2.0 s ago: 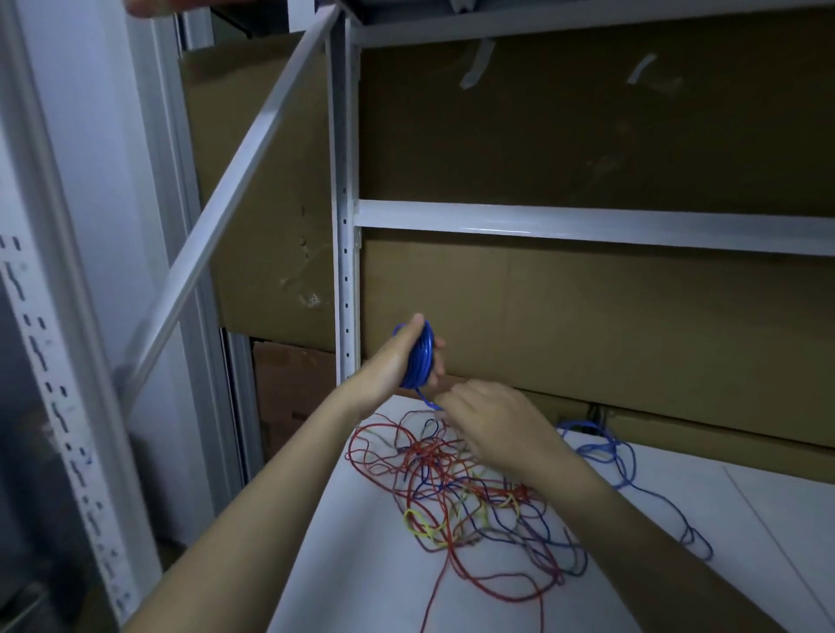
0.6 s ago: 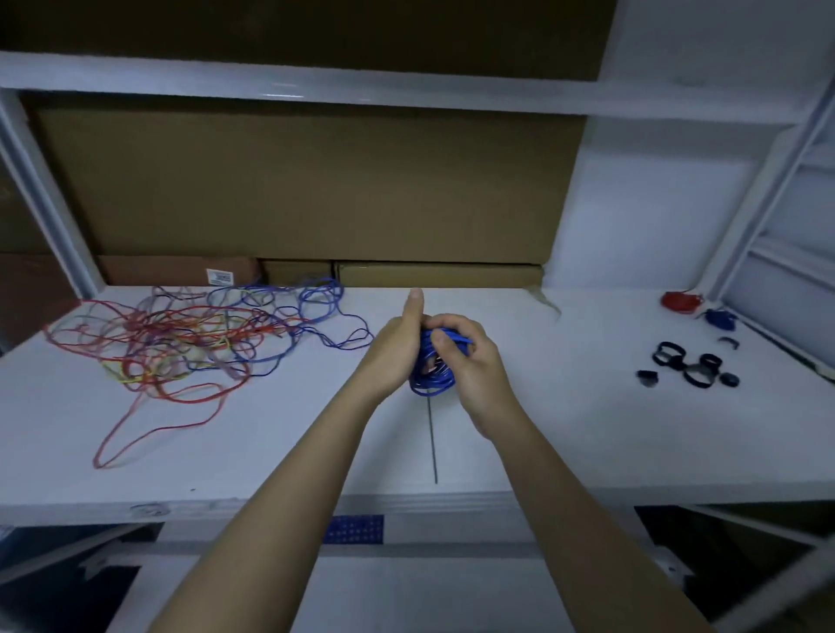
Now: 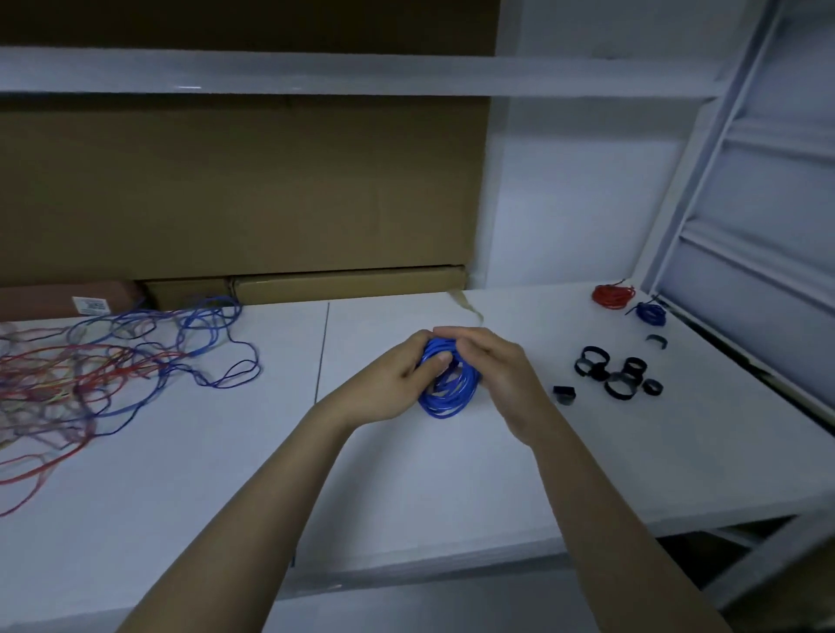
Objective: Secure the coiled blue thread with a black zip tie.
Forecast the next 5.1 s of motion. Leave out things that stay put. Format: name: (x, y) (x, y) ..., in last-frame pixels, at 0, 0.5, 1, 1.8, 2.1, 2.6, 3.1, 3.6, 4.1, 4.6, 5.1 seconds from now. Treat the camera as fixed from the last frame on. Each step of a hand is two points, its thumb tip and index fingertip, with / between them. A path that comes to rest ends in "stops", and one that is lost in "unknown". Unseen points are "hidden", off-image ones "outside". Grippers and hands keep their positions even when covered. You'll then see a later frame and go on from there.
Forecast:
blue thread coil: (446, 380) (540, 336) (621, 323) (663, 337) (670, 346) (642, 347) (632, 338) (630, 334) (624, 330) (614, 327) (626, 333)
black strap tie: (621, 386) (621, 386) (621, 386) (621, 386) (621, 398) (593, 313) (593, 298) (589, 301) (618, 296) (611, 308) (614, 306)
left hand: (447, 350)/(449, 356) (550, 302)/(548, 321) (623, 282)/(611, 307) (605, 356)/(585, 369) (602, 376)/(604, 380) (591, 309)/(587, 317) (588, 286)/(586, 292) (598, 292)/(584, 303) (614, 310)/(619, 297) (602, 307)/(607, 294) (610, 308)/(618, 300)
right hand: (458, 345)/(435, 332) (548, 317)/(533, 298) (625, 295)/(616, 286) (658, 310)/(653, 307) (666, 318)/(659, 317) (633, 318)/(626, 317) (625, 310)/(616, 309) (625, 306)/(613, 306) (624, 303)/(611, 301) (625, 318)/(619, 309) (626, 307)/(620, 307)

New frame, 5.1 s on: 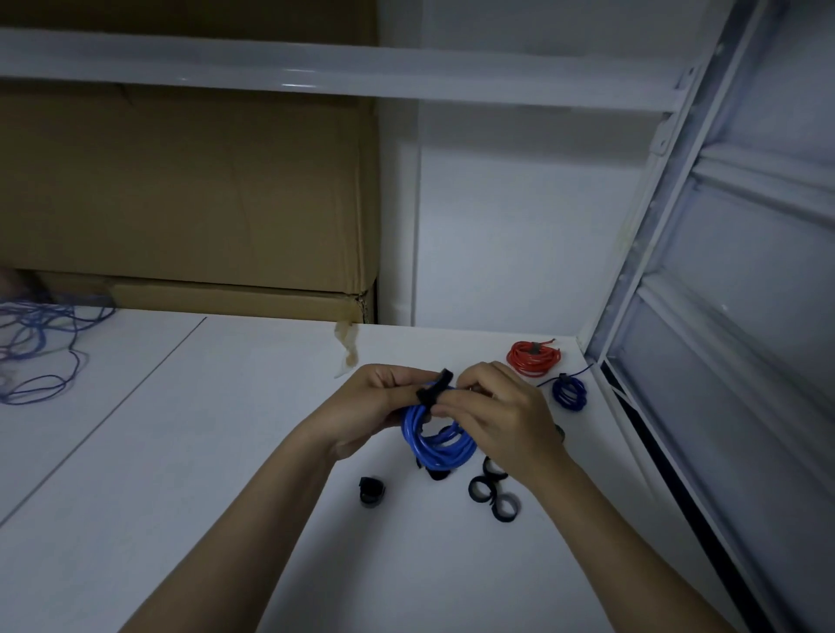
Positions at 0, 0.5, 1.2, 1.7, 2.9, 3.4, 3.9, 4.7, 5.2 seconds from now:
blue thread coil: (438, 432) (450, 434) (444, 420) (445, 413) (419, 424) (406, 428) (385, 413) (404, 370) (417, 368)
black strap tie: (434, 389) (450, 379) (454, 375) (468, 356) (429, 383) (409, 392) (395, 377) (407, 352) (419, 342)
left hand: (429, 390)/(449, 381) (435, 391)/(463, 394) (442, 378)/(457, 391) (448, 379)/(448, 384) (425, 367)/(419, 379) (419, 359)/(414, 370) (400, 357)/(399, 362) (411, 335)/(415, 342) (425, 331)/(433, 343)
right hand: (438, 395)/(442, 392) (445, 397)/(447, 396) (455, 380)/(455, 372) (463, 343)/(455, 365) (444, 376)/(425, 363) (423, 391)/(427, 361) (400, 388)/(405, 366) (410, 366)/(411, 342) (418, 360)/(433, 350)

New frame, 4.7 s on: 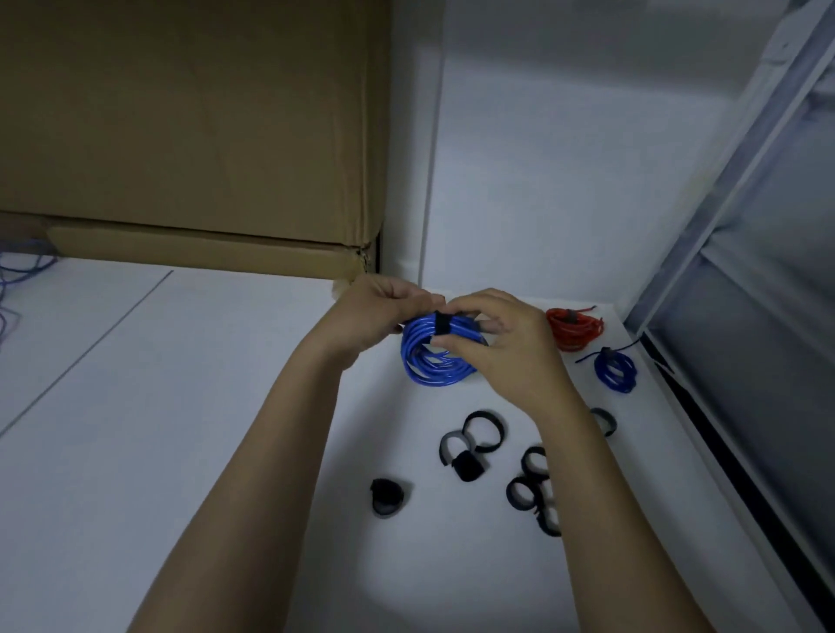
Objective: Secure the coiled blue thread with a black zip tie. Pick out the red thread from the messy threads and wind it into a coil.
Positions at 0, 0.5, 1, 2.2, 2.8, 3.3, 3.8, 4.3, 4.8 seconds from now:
blue thread coil: (440, 348) (457, 346) (459, 344) (492, 329) (495, 331) (507, 341) hidden hidden hidden
black strap tie: (441, 324) (457, 309) (454, 315) (498, 316) (504, 322) (508, 327) hidden hidden hidden
left hand: (437, 299)/(442, 308) (456, 294)/(465, 310) (452, 302)/(460, 299) (447, 328)/(449, 317) (376, 322)/(365, 310) outside outside outside outside
right hand: (436, 339)/(439, 308) (446, 331)/(466, 319) (476, 319)/(463, 304) (478, 337)/(493, 332) (475, 327)/(479, 314) (216, 338)/(217, 309) outside outside outside

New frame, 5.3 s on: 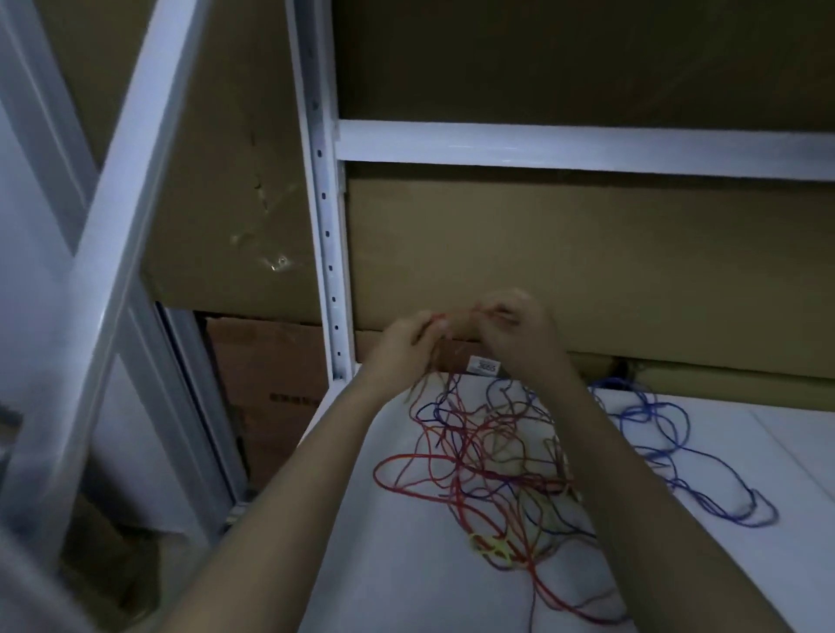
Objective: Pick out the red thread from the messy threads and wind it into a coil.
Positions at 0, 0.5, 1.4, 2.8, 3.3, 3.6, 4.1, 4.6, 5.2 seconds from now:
long loose red thread: (476, 470) (490, 474) (515, 500) (507, 507) (523, 512) (507, 509) (518, 530) (544, 512) (543, 501)
loose dark blue thread: (502, 470) (502, 470) (502, 470) (502, 470) (502, 470) (502, 470) (502, 470) (535, 464) (527, 473)
left hand: (443, 319)/(446, 342) (442, 348)/(434, 369) (477, 406)/(467, 421) (478, 576)/(483, 539) (472, 577)/(476, 561) (468, 571)/(473, 553) (457, 454)/(460, 480) (553, 310)/(534, 334) (481, 393)/(478, 420)
right hand: (478, 315)/(477, 322) (529, 331)/(535, 360) (550, 420)/(549, 370) outside (669, 544)/(662, 530) (602, 574)/(588, 538) (664, 386)/(644, 409) (557, 364)/(540, 311) (632, 270)/(607, 261)

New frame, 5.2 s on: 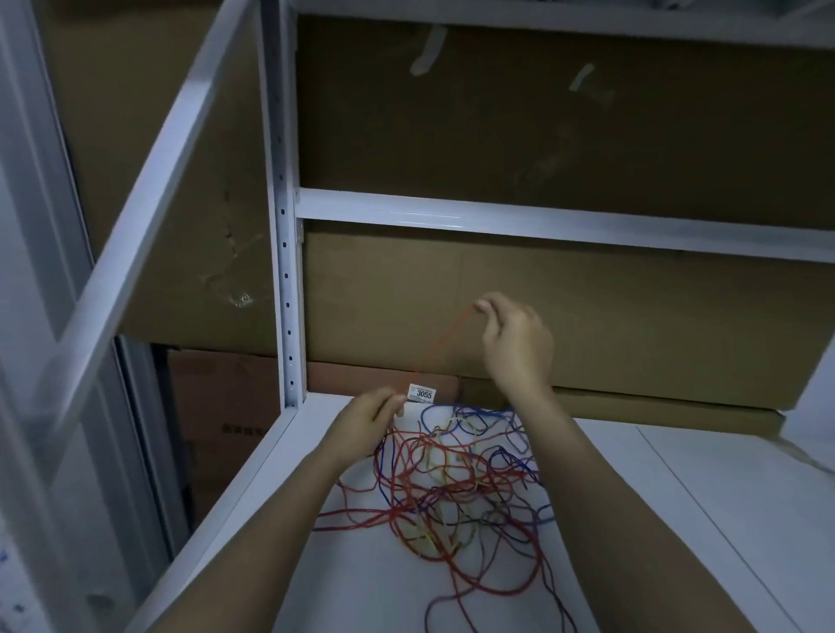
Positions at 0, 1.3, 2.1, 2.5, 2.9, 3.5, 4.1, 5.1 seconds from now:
long loose red thread: (450, 489) (453, 489) (439, 500) (462, 476) (455, 485) (466, 494) (447, 504) (460, 499)
loose dark blue thread: (457, 489) (459, 477) (443, 462) (451, 419) (453, 447) (475, 489) (479, 496) (463, 501)
left hand: (400, 398)/(397, 421) (392, 423)/(390, 426) (418, 411)/(420, 401) (397, 392)/(391, 404) (340, 391)/(334, 407) (384, 438)/(383, 448) (409, 409)/(384, 423) (381, 417)/(369, 437)
right hand: (496, 300)/(482, 295) (516, 370)/(512, 375) (417, 400)/(416, 411) (480, 366)/(475, 372) (533, 389)/(523, 397) (557, 346)/(547, 342) (432, 402)/(418, 409) (458, 348)/(446, 344)

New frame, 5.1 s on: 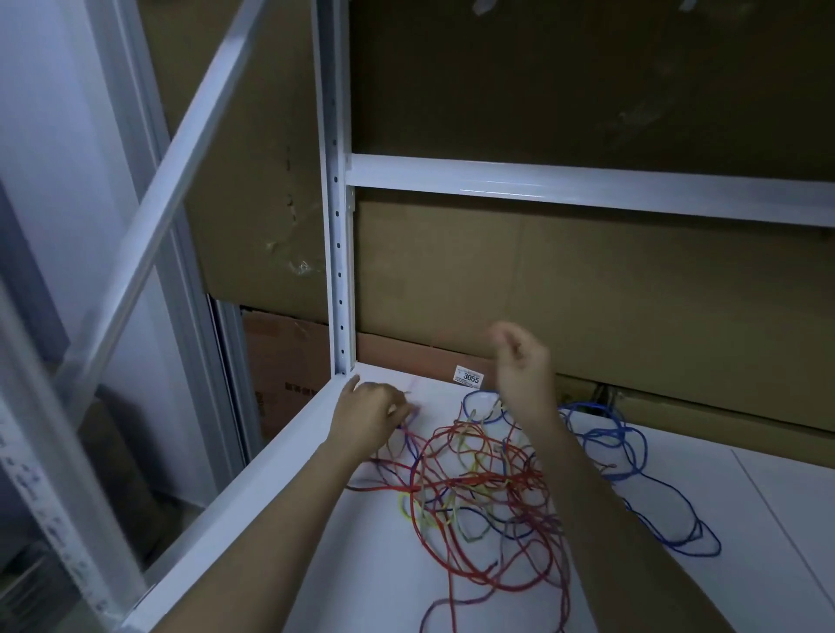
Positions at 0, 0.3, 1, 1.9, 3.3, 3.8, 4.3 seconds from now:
long loose red thread: (476, 499) (478, 494) (459, 505) (448, 509) (458, 507) (448, 503) (468, 502)
left hand: (408, 398)/(395, 416) (428, 375)/(413, 339) (428, 335)/(448, 336) (408, 344)/(447, 357) (419, 385)/(431, 424) (401, 362)/(410, 358) (429, 365)/(432, 409)
right hand: (495, 334)/(481, 327) (494, 336)/(483, 345) (438, 392)/(430, 395) (422, 394)/(413, 413) (431, 364)/(436, 377) (413, 440)/(409, 463) (443, 372)/(441, 382)

